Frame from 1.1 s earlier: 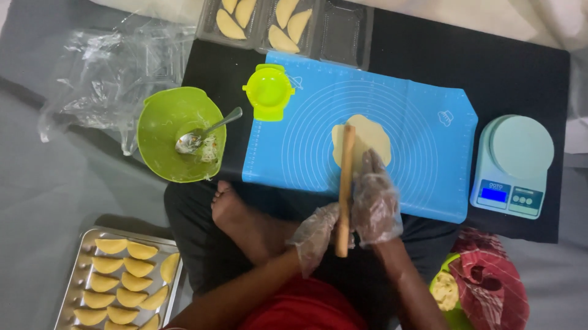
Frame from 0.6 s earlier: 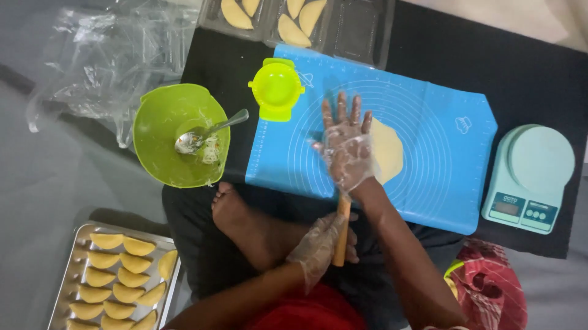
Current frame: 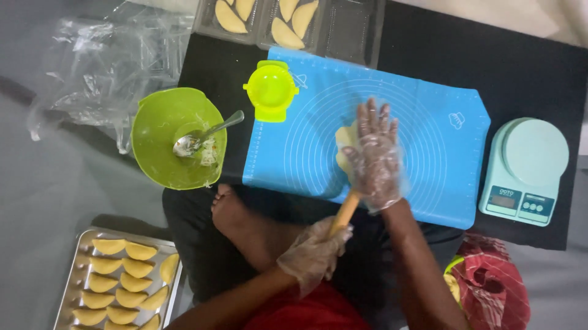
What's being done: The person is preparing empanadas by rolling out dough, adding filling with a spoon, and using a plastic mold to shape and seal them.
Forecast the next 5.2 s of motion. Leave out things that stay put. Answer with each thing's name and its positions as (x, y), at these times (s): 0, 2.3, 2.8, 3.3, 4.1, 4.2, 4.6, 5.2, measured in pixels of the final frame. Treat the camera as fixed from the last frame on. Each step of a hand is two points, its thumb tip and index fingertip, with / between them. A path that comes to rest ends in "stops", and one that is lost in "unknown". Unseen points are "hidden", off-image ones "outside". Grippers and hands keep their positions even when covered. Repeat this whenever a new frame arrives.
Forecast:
wooden rolling pin: (352, 202) (328, 186) (449, 168) (453, 166) stops
lime plastic empanada mold: (271, 91) (271, 91) (271, 91) (287, 84) (384, 162) (385, 161) (383, 158) (382, 151)
left hand: (349, 231)/(349, 225) (319, 237)/(323, 224) (321, 132)/(297, 95) (307, 103)/(272, 65) (386, 160)/(365, 151) (374, 157)/(359, 152) (369, 156)/(354, 150) (352, 145)/(348, 138)
right hand: (336, 141)/(358, 103) (317, 196)/(340, 168) (441, 142)/(455, 164) (436, 160)/(463, 142) (402, 161)/(407, 158) (405, 162)/(407, 160) (405, 161)/(403, 167) (409, 155)/(404, 160)

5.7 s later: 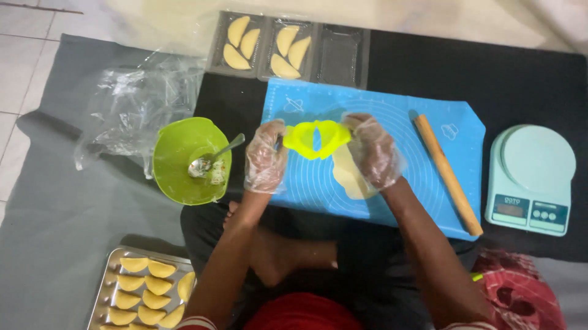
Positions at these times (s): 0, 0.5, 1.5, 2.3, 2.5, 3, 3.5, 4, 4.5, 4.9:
lime plastic empanada mold: (317, 138) (297, 140) stops
flat round dough sheet: (355, 171) (355, 171) (355, 171) (365, 172) (366, 172) (368, 187) (316, 165) (306, 152) (304, 161) (309, 140)
left hand: (290, 136)/(289, 131) (273, 141)/(273, 134) (336, 143)/(350, 133) (349, 147)/(350, 149) (358, 145)/(350, 148) (356, 172)/(346, 170) (305, 143)/(308, 141) (294, 127)/(296, 124) (294, 134)/(295, 134) (303, 115)/(301, 118)
right hand: (347, 128)/(351, 133) (369, 111)/(367, 109) (364, 125)/(368, 127) (378, 134)/(377, 141) (385, 142)/(383, 151) (381, 181)/(383, 175) (331, 155)/(332, 151) (318, 134)/(321, 128) (320, 143)/(319, 140) (316, 121)/(318, 123)

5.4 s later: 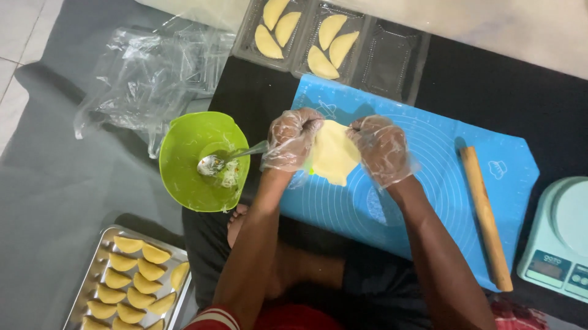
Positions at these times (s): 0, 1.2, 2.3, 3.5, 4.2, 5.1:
flat round dough sheet: (334, 152) (334, 173) (330, 148) (330, 145) (331, 145) (335, 145)
left hand: (322, 120)/(323, 120) (318, 154)/(323, 150) (311, 127)/(302, 109) (321, 158)/(315, 118) (313, 154)/(309, 119) (315, 153)/(311, 117)
right hand: (345, 126)/(348, 130) (347, 171)/(352, 180) (341, 124)/(349, 130) (340, 139)/(345, 117) (349, 148)/(360, 118) (344, 128)/(355, 115)

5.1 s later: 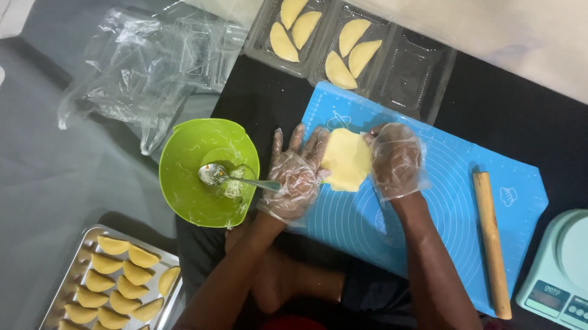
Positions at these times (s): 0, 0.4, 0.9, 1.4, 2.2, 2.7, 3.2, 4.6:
lime plastic empanada mold: (367, 178) (367, 178) (367, 178) (367, 178) (367, 178) (367, 178) (367, 178) (311, 265)
flat round dough sheet: (346, 159) (347, 159) (347, 159) (347, 159) (344, 158) (345, 158) (347, 156) (320, 208)
left hand: (329, 170)/(328, 132) (328, 169)/(328, 133) (328, 170)/(328, 133) (329, 172)/(330, 131) (321, 170)/(328, 139) (301, 181)/(327, 145) (301, 183)/(328, 150) (282, 246)/(303, 234)
right hand: (358, 143)/(369, 131) (359, 150)/(373, 132) (356, 149)/(371, 125) (354, 167)/(368, 136) (359, 174)/(367, 136) (363, 176)/(370, 139) (360, 181)/(372, 145) (329, 199)/(342, 156)

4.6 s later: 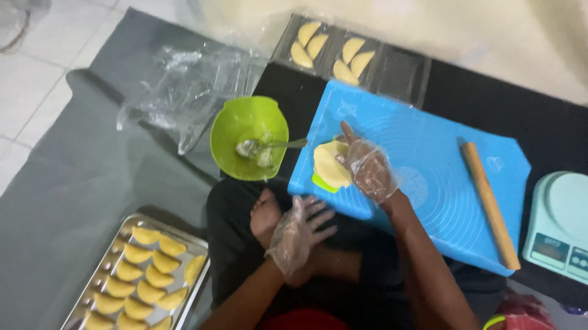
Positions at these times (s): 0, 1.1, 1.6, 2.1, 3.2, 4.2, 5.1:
lime plastic empanada mold: (329, 174) (294, 223) (291, 228) (258, 222) (251, 214) (252, 212) (246, 211)
flat round dough sheet: (332, 164) (295, 226) (292, 230) (257, 222) (251, 214) (253, 210) (247, 208)
metal spoon: (269, 145) (269, 145) (269, 145) (275, 147) (285, 153) (252, 166) (275, 158)
left hand: (301, 199)/(318, 197) (309, 264)/(281, 222) (286, 217)/(284, 215) (234, 220)/(246, 210) (220, 212)/(236, 206) (223, 209)/(235, 203) (216, 203)/(230, 199)
right hand: (339, 154)/(347, 120) (287, 265)/(279, 234) (277, 275)/(262, 243) (303, 147)/(308, 143) (297, 146)/(297, 149) (280, 186)/(267, 173) (287, 143)/(288, 150)

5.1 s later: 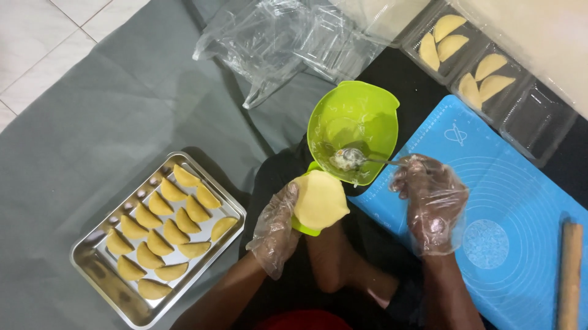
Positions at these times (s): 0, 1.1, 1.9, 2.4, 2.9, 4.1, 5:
metal spoon: (372, 159) (349, 206) (359, 164) (384, 144) (375, 155) (361, 151) (363, 152)
right hand: (404, 153)/(398, 159) (432, 224)/(442, 229) (395, 176)/(390, 173) (422, 168)/(419, 162) (441, 200)/(417, 158) (389, 145)/(389, 142) (401, 186)/(402, 160)

